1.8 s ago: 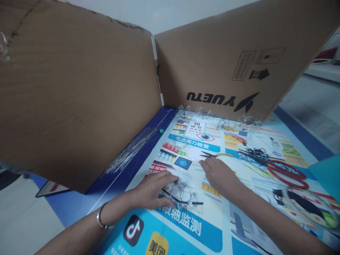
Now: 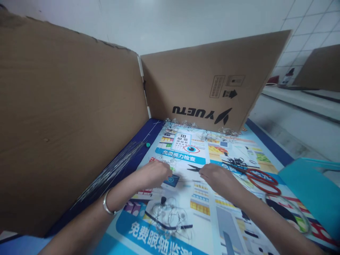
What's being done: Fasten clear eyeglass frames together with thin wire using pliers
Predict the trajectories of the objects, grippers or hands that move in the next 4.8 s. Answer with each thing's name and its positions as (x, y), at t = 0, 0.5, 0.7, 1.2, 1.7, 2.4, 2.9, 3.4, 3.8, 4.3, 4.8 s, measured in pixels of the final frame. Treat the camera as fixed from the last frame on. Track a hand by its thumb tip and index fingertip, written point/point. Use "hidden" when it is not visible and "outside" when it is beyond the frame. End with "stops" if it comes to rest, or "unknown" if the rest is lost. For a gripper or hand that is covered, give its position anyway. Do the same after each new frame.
thin piece of wire: (186, 181) (192, 181) (191, 181) (184, 179) (180, 177) (180, 175) (179, 174) (179, 174) (182, 170) (179, 167) (174, 162)
left hand: (162, 175)/(163, 182) (180, 178)/(181, 176) (178, 175)/(180, 177) (172, 178)/(176, 182) (167, 175)/(173, 178) (180, 172)/(178, 172) (181, 173)/(179, 171) (178, 171)/(180, 173) (180, 169)/(177, 172) (178, 162)/(173, 167) (175, 160)/(173, 166)
right hand: (203, 175)/(203, 179) (207, 174)/(203, 173) (205, 170)/(203, 172) (192, 177)/(191, 181) (190, 176)/(186, 181) (180, 174)/(184, 176) (180, 174)/(184, 176) (181, 177)/(182, 179) (188, 175)/(185, 173) (207, 176)/(201, 172) (202, 172)/(202, 168)

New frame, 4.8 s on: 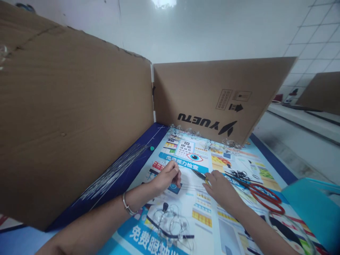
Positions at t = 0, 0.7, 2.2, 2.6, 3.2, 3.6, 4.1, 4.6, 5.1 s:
yellow-handled pliers: (207, 178) (198, 189) (195, 191) (195, 191) (198, 193) (199, 193) (199, 192) (196, 193) (192, 197)
thin piece of wire: (180, 169) (178, 178) (178, 181) (178, 181) (180, 180) (180, 180) (180, 181) (179, 184) (177, 188)
left hand: (181, 167)/(178, 172) (179, 165)/(179, 173) (179, 169)/(181, 175) (181, 168)/(181, 176) (184, 169)/(182, 178) (184, 169)/(183, 178) (184, 171)/(181, 179) (183, 175)/(181, 181) (185, 179)/(184, 185)
right hand: (205, 181)/(205, 178) (198, 194)/(194, 185) (202, 194)/(193, 188) (200, 194)/(193, 188) (196, 195)/(191, 192) (195, 194)/(190, 194) (197, 191)/(194, 188) (196, 195)/(192, 188) (198, 199)/(190, 192)

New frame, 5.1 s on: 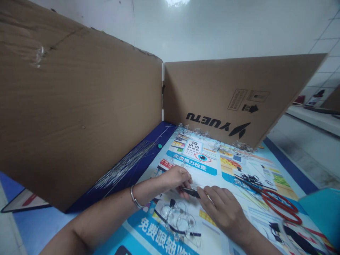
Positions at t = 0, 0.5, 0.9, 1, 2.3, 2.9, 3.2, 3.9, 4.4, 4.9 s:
yellow-handled pliers: (201, 196) (201, 196) (201, 196) (201, 196) (202, 198) (208, 196) (206, 198) (207, 201) (227, 190) (212, 196)
thin piece of wire: (185, 186) (185, 186) (185, 186) (185, 186) (193, 186) (195, 185) (195, 186) (196, 188) (198, 184) (198, 186)
left hand: (194, 178)/(192, 184) (194, 179)/(192, 185) (194, 177)/(191, 185) (194, 177)/(191, 184) (185, 182)/(187, 189) (188, 181)/(190, 186) (189, 182)/(191, 187) (189, 185)/(188, 188) (188, 184)/(185, 187) (192, 185)/(192, 189)
right hand: (206, 199)/(198, 191) (207, 200)/(198, 191) (206, 200)/(197, 192) (206, 200)/(197, 192) (199, 199)/(196, 195) (204, 198)/(200, 195) (203, 199)/(199, 199) (204, 203)/(201, 203) (222, 191)/(220, 189) (207, 200)/(204, 197)

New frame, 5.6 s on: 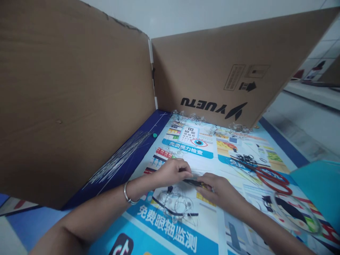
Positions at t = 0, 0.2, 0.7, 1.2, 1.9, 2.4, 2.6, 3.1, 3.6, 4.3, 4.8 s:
yellow-handled pliers: (202, 185) (202, 185) (202, 186) (204, 195) (200, 201) stops
thin piece of wire: (195, 175) (195, 175) (196, 176) (177, 182) (175, 192) (175, 193) (176, 193) (176, 193) hidden hidden hidden
left hand: (191, 175)/(190, 177) (191, 175)/(191, 178) (191, 177)/(192, 179) (173, 181)/(175, 182) (161, 192)/(172, 193) (165, 197)/(176, 194) (163, 195)/(175, 196) (166, 194)/(173, 198) (166, 195)/(170, 200) (166, 198)/(176, 197) (165, 199)/(174, 199)
right hand: (199, 187)/(197, 189) (198, 188)/(197, 189) (197, 189)/(194, 188) (201, 198)/(197, 195) (199, 204)/(194, 199) (198, 201)/(191, 196) (199, 201)/(191, 197) (203, 203)/(195, 194) (206, 205)/(194, 196) (208, 205)/(196, 196) (208, 208)/(195, 198)

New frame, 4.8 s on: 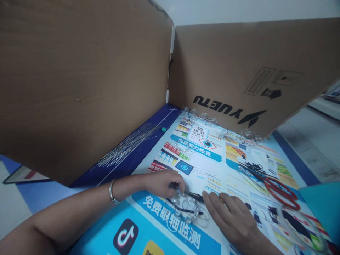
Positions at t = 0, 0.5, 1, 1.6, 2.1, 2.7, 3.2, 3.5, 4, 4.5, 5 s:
yellow-handled pliers: (207, 200) (207, 200) (207, 198) (207, 197) (205, 197) (202, 196) (209, 191) (211, 185) (212, 188) (211, 188) (209, 187)
thin piece of wire: hidden hidden hidden hidden hidden hidden (185, 186) (187, 176) (201, 177) (201, 175) (192, 176)
left hand: (172, 193)/(182, 196) (172, 193)/(180, 197) (173, 192)/(180, 197) (173, 192)/(179, 197) (174, 193)/(179, 197) (173, 193)/(179, 196) (173, 191)/(180, 195) (180, 179)/(186, 178) (193, 176)/(191, 181) (193, 179)/(195, 184) (185, 169)/(187, 170)
right hand: (217, 210)/(203, 198) (216, 209)/(203, 197) (216, 207)/(204, 195) (214, 206)/(203, 195) (215, 208)/(202, 196) (209, 211)/(199, 195) (221, 197)/(208, 190) (216, 188)/(209, 181) (210, 189)/(207, 184) (206, 190)/(203, 177) (209, 187)/(200, 185)

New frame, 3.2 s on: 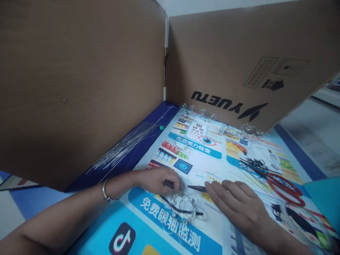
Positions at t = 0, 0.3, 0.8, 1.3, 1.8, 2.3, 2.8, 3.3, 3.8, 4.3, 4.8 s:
thin piece of wire: (183, 186) (185, 176) (200, 177) (199, 174) (189, 176) (184, 193) (181, 194) (181, 195) (179, 189) (187, 187) (187, 190)
left hand: (171, 192)/(178, 196) (177, 180)/(184, 179) (190, 176)/(189, 181) (190, 179)/(193, 185) (181, 169)/(184, 170) (164, 190)/(181, 191) (171, 194)/(180, 194) (169, 192)/(178, 195) (165, 188)/(178, 194) (186, 193)/(184, 189) (184, 193)/(182, 193)
right hand: (221, 198)/(207, 190) (215, 188)/(207, 181) (210, 188)/(206, 183) (205, 190)/(202, 177) (207, 188)/(197, 186) (200, 205)/(190, 197) (195, 209)/(184, 199) (192, 209)/(182, 200) (188, 195)/(180, 192) (189, 190)/(189, 194) (189, 192)/(191, 195)

